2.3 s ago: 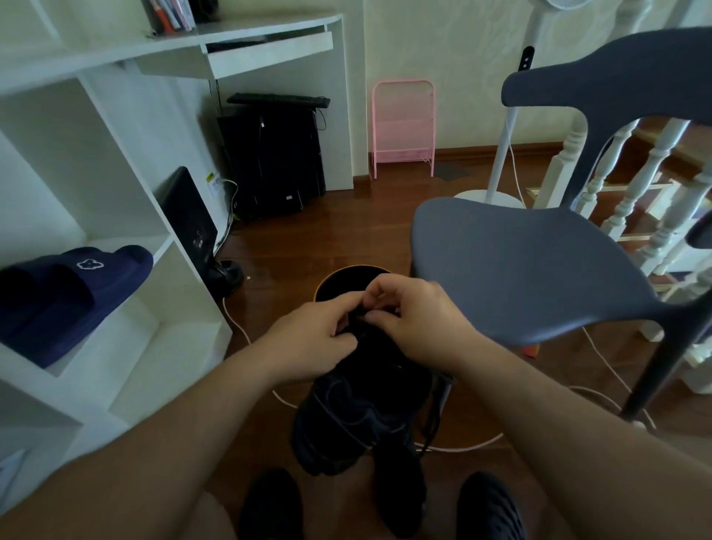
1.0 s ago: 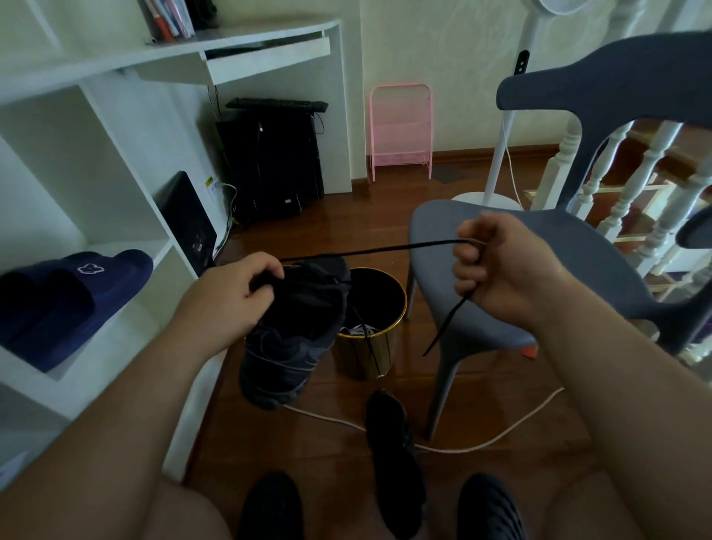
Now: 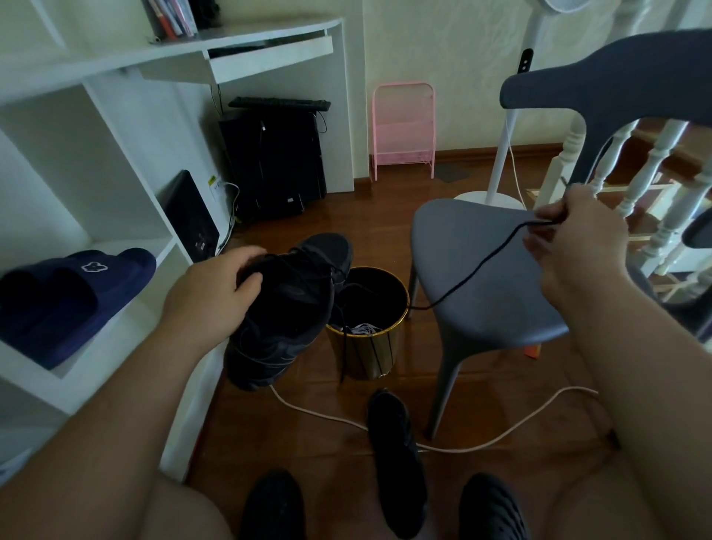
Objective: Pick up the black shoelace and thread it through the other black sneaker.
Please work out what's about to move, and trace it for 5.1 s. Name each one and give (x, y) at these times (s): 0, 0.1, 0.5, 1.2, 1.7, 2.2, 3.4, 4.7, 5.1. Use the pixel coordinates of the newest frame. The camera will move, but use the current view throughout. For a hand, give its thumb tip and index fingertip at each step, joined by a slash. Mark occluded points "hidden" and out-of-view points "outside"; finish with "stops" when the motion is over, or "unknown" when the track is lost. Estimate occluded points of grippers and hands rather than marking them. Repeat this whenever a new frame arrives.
black sneaker: (289, 306) (297, 306) (326, 325) (369, 279) (397, 268) (400, 278) (357, 292) (385, 297) (390, 293)
black shoelace: (456, 287) (458, 297) (409, 309) (420, 324) (423, 323) (425, 317) (357, 241) (380, 247) (359, 267)
left hand: (258, 271)/(265, 239) (262, 268)/(272, 250) (295, 275)/(317, 268) (308, 265)/(328, 245) (338, 270)/(357, 252) (359, 283)/(372, 264) (310, 270)/(322, 257) (326, 270)/(352, 287) (320, 283)/(332, 286)
right hand: (560, 197)/(546, 209) (532, 194)/(508, 211) (400, 248)/(385, 247) (396, 258)/(387, 273) (401, 241)/(400, 228) (422, 249)/(437, 239) (385, 279)/(395, 300) (405, 260)/(414, 232) (419, 251)/(438, 244)

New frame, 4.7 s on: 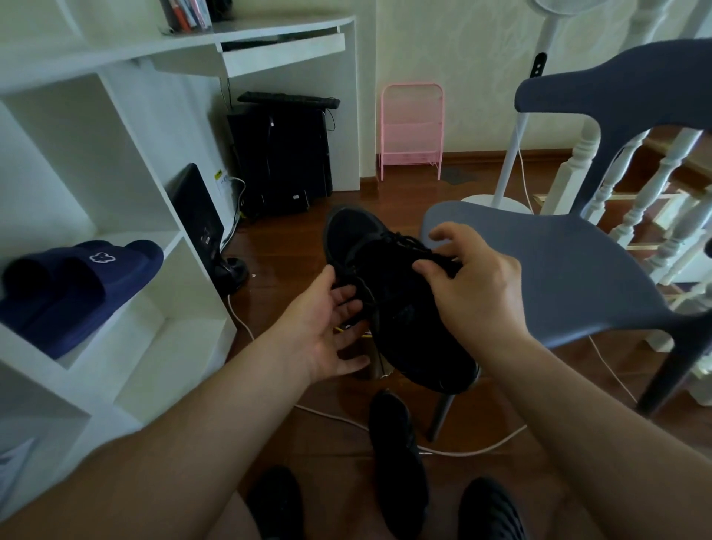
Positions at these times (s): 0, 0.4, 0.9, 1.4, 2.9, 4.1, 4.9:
black sneaker: (398, 298) (404, 294) (405, 296) (414, 294) (410, 312) (406, 332) (408, 337)
black shoelace: (395, 247) (371, 266) (360, 270) (327, 297) (354, 323) (351, 327) (359, 328)
left hand: (338, 269)/(364, 286) (331, 282)/(343, 284) (364, 277)/(356, 282) (293, 301)/(285, 306) (357, 269)/(351, 278) (365, 251)/(368, 251) (365, 282)/(361, 278)
right hand: (420, 262)/(430, 234) (434, 253)/(455, 246) (433, 253)/(455, 249) (443, 253)/(464, 249) (451, 266)/(427, 265) (436, 275)/(412, 276) (432, 278)/(411, 281)

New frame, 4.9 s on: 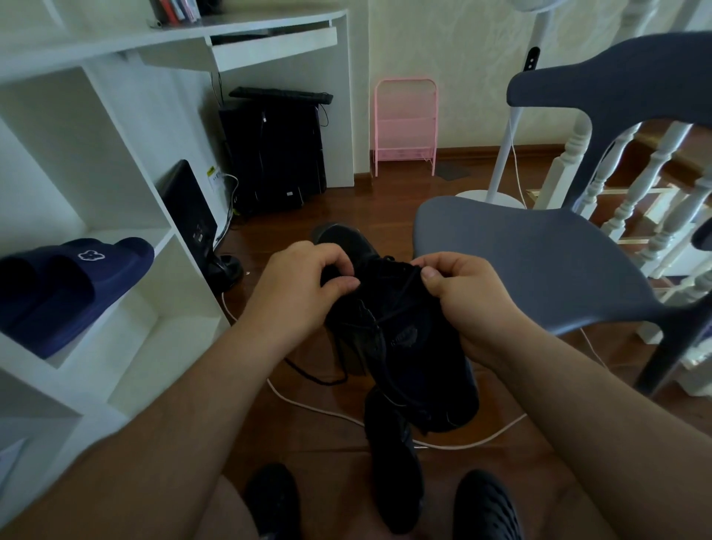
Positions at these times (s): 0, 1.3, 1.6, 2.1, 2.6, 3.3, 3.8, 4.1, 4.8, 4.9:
black sneaker: (400, 332) (399, 340) (400, 334) (399, 327) (388, 343) (400, 314) (383, 283) (380, 267) (369, 272) (358, 260)
black shoelace: (350, 323) (374, 285) (381, 278) (386, 274) (378, 274) (345, 308) (422, 251) (429, 238) (410, 270) (411, 277)
left hand: (357, 277)/(352, 273) (380, 268)/(384, 262) (379, 263)/(386, 259) (386, 262)/(388, 258) (377, 274)/(359, 267) (369, 269)/(357, 274) (345, 270)/(334, 284) (332, 261)/(322, 270) (318, 250)/(319, 242) (305, 241)/(305, 237)
right hand: (424, 272)/(403, 276) (417, 275)/(390, 274) (419, 269)/(393, 264) (416, 263)/(392, 253) (394, 281)/(386, 239) (427, 264)/(414, 248) (431, 235)/(418, 237) (483, 216)/(479, 203) (417, 276)/(432, 298) (429, 309)/(446, 321)

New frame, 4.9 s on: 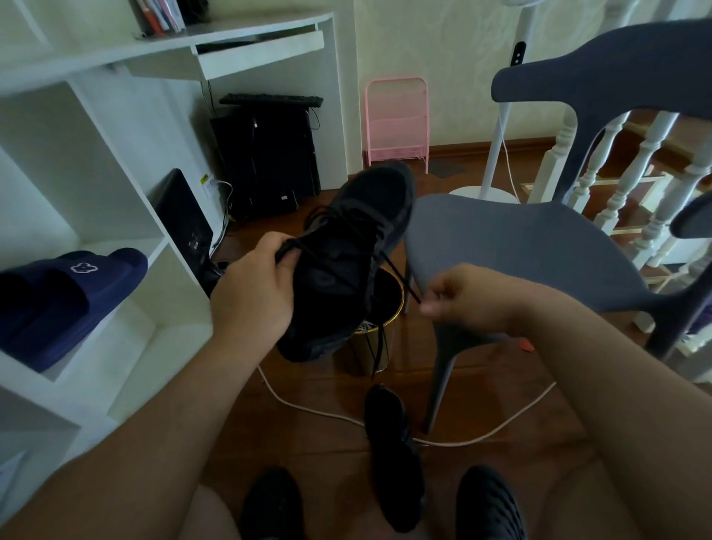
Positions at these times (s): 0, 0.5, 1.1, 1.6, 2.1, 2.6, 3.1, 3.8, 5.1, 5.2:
black sneaker: (345, 262) (359, 279) (358, 278) (349, 271) (346, 268) (346, 280) (339, 321) (341, 348) (379, 321) (385, 319)
black shoelace: (398, 276) (410, 305) (413, 319) (404, 319) (394, 321) (408, 323) (420, 326) (418, 315) (377, 266) (377, 264)
left hand: (291, 245)/(292, 241) (310, 256)/(313, 247) (306, 252)/(311, 245) (294, 250)/(296, 242) (291, 246)/(292, 240) (297, 255)/(299, 254) (317, 274)/(318, 292) (327, 270)/(338, 298) (362, 276)/(362, 292) (370, 284)/(370, 290)
right hand: (418, 307)/(434, 319) (397, 284)/(404, 295) (395, 290)/(399, 313) (393, 333)/(403, 324) (389, 288)/(396, 289) (390, 293)/(401, 297) (443, 278)/(417, 251) (406, 253)/(383, 268) (377, 258)/(376, 263) (379, 257)/(379, 258)

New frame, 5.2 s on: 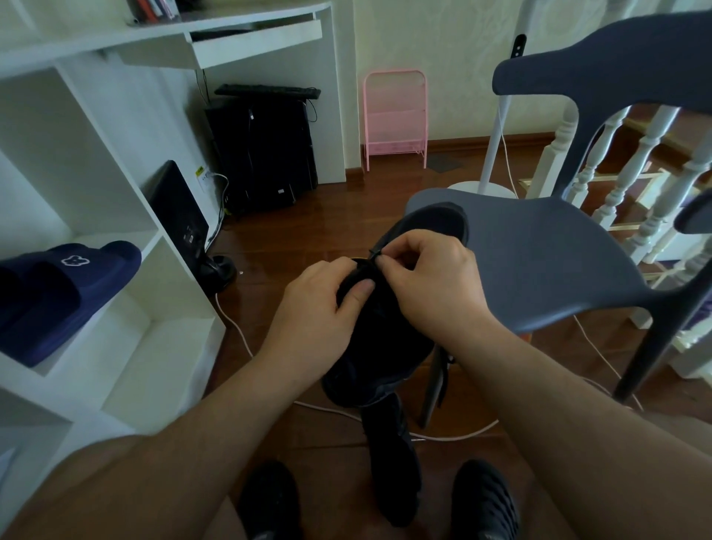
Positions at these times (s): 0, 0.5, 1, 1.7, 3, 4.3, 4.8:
black sneaker: (384, 314) (387, 322) (363, 275) (382, 258) (390, 276) (393, 290) (387, 290)
black shoelace: (376, 258) (384, 253) (363, 232) (321, 251) (345, 294) (386, 248) (336, 345)
left hand: (369, 279)/(369, 284) (365, 306)/(377, 238) (325, 267)/(301, 200) (192, 220)/(193, 208) (355, 278)/(346, 281) (403, 289)/(415, 273) (354, 257)/(362, 244)
right hand: (378, 251)/(378, 253) (385, 259)/(391, 235) (389, 262)/(407, 257) (426, 237)/(434, 233) (421, 227)/(432, 226) (423, 247)/(419, 241) (417, 241)/(414, 241)

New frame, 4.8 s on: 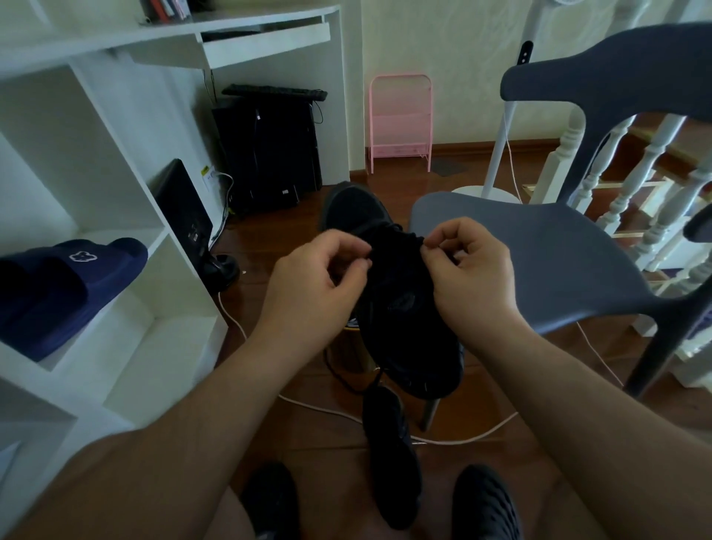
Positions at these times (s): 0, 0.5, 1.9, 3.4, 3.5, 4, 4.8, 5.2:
black sneaker: (395, 292) (395, 297) (387, 294) (404, 305) (400, 305) (396, 297) stops
black shoelace: (345, 345) (380, 286) (327, 368) (389, 291) (387, 286) (388, 259) stops
left hand: (364, 259)/(372, 245) (374, 298)/(388, 296) (364, 292)/(367, 262) (390, 295)/(393, 271) (382, 291)/(390, 270) (380, 271)/(392, 251) (387, 270)/(390, 270) (398, 272)/(394, 262)
right hand: (426, 244)/(423, 243) (420, 248)/(419, 248) (415, 249)/(425, 231) (416, 246)/(424, 243) (411, 247)/(416, 242) (413, 242)/(418, 238) (408, 247)/(403, 246) (409, 244)/(406, 245)

